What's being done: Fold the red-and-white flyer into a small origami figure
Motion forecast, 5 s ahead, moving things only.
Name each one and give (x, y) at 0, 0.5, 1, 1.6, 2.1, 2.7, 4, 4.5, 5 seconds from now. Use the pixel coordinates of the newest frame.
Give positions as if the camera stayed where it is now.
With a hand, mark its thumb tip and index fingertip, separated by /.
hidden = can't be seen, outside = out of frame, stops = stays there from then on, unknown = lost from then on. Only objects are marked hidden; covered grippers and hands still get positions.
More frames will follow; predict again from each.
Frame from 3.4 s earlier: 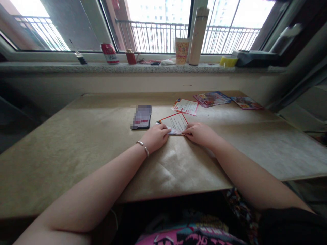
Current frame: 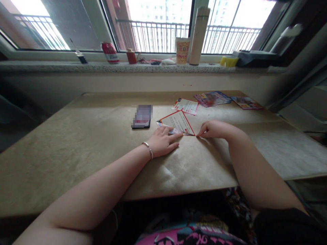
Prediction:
left hand: (179, 144)/(182, 134) (178, 144)/(182, 134) (178, 139)/(182, 130) (178, 140)/(181, 131) (180, 142)/(182, 132) (176, 139)/(181, 134) (169, 135)/(169, 130) (168, 132)/(167, 127) (177, 146)/(175, 136)
right hand: (203, 136)/(198, 138) (188, 136)/(183, 138) (188, 130)/(186, 131) (187, 131)/(184, 131) (186, 132)/(184, 133) (185, 132)/(186, 134) (186, 134)/(181, 134) (186, 133)/(182, 135) (184, 138)/(181, 135)

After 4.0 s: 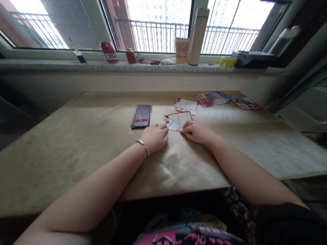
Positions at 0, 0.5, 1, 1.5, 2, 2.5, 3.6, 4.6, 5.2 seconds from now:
red-and-white flyer: (178, 122) (177, 122) (175, 129) (175, 126) (175, 127) (176, 127) (175, 126) (176, 127) (177, 128)
left hand: (168, 135)/(168, 130) (167, 132)/(166, 126) (176, 146)/(174, 136) (173, 134)/(169, 136) (172, 131)/(169, 134) (169, 130)/(167, 132) (172, 130)/(170, 131) (175, 137)/(172, 137) (178, 139)/(169, 136)
right hand: (185, 134)/(180, 134) (185, 133)/(181, 134) (183, 138)/(180, 135) (181, 134)/(180, 135) (184, 133)/(184, 133) (193, 130)/(192, 130) (181, 131)/(181, 132) (183, 136)/(182, 136) (187, 134)/(186, 134)

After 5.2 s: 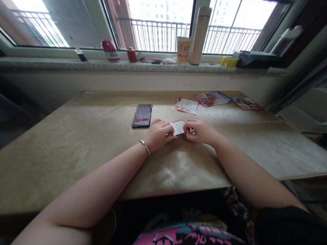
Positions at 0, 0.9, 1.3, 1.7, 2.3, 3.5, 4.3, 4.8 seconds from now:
red-and-white flyer: (178, 127) (184, 122) (183, 124) (185, 130) (180, 129) (182, 126) (184, 134) (183, 134)
left hand: (179, 138)/(170, 135) (174, 135)/(165, 134) (174, 134)/(176, 129) (175, 137)/(180, 127) (174, 137)/(177, 131) (171, 137)/(176, 132) (172, 136)/(175, 134) (173, 136)/(174, 134)
right hand: (188, 133)/(187, 134) (198, 128)/(196, 129) (184, 135)/(179, 135) (188, 129)/(181, 125) (184, 135)/(182, 128) (187, 133)/(189, 135) (186, 131)/(184, 128) (184, 139)/(182, 130)

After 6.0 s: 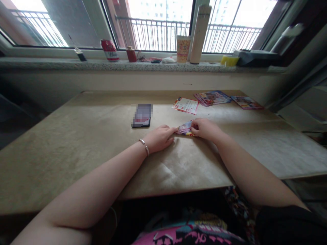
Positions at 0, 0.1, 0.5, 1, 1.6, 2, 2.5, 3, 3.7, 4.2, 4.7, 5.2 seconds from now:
left hand: (173, 139)/(178, 133) (174, 140)/(180, 134) (173, 138)/(178, 136) (174, 141)/(179, 136) (174, 138)/(178, 135) (175, 137)/(177, 135) (174, 138)/(177, 134) (175, 139)/(176, 136) (174, 137)/(174, 136) (174, 137)/(173, 136) (170, 136)/(171, 137) (168, 135)/(170, 136)
right hand: (192, 130)/(193, 131) (192, 130)/(193, 131) (192, 130)/(193, 131) (185, 131)/(183, 130) (183, 130)/(185, 129) (183, 129)/(185, 129) (184, 129)/(185, 130) (180, 130)/(182, 130) stops

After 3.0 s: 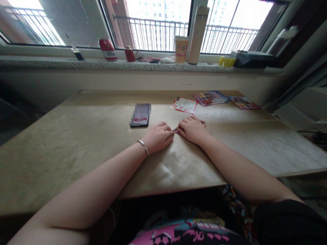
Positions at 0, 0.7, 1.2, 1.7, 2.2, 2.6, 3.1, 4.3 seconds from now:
red-and-white flyer: (180, 127) (181, 128) (181, 128) (180, 127) (180, 127) (180, 127) (177, 122) (176, 121)
left hand: (173, 139)/(174, 135) (172, 137)/(172, 136) (173, 137)/(171, 136) (168, 135)/(169, 136) (166, 134)/(168, 135) (171, 139)/(174, 134) (171, 139)/(173, 137) (175, 144)/(178, 134)

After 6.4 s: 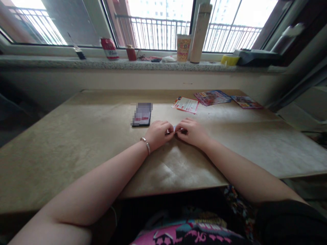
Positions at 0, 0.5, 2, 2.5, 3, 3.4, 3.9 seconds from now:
left hand: (173, 133)/(172, 133) (171, 132)/(169, 133) (171, 131)/(170, 132) (170, 132)/(169, 134) (167, 132)/(166, 134) (172, 133)/(171, 134) (173, 137)/(175, 128)
right hand: (179, 132)/(177, 133) (188, 126)/(186, 126) (183, 128)/(182, 130) (188, 129)/(185, 129) (197, 122)/(195, 121) (185, 131)/(182, 128) (185, 129)/(180, 127)

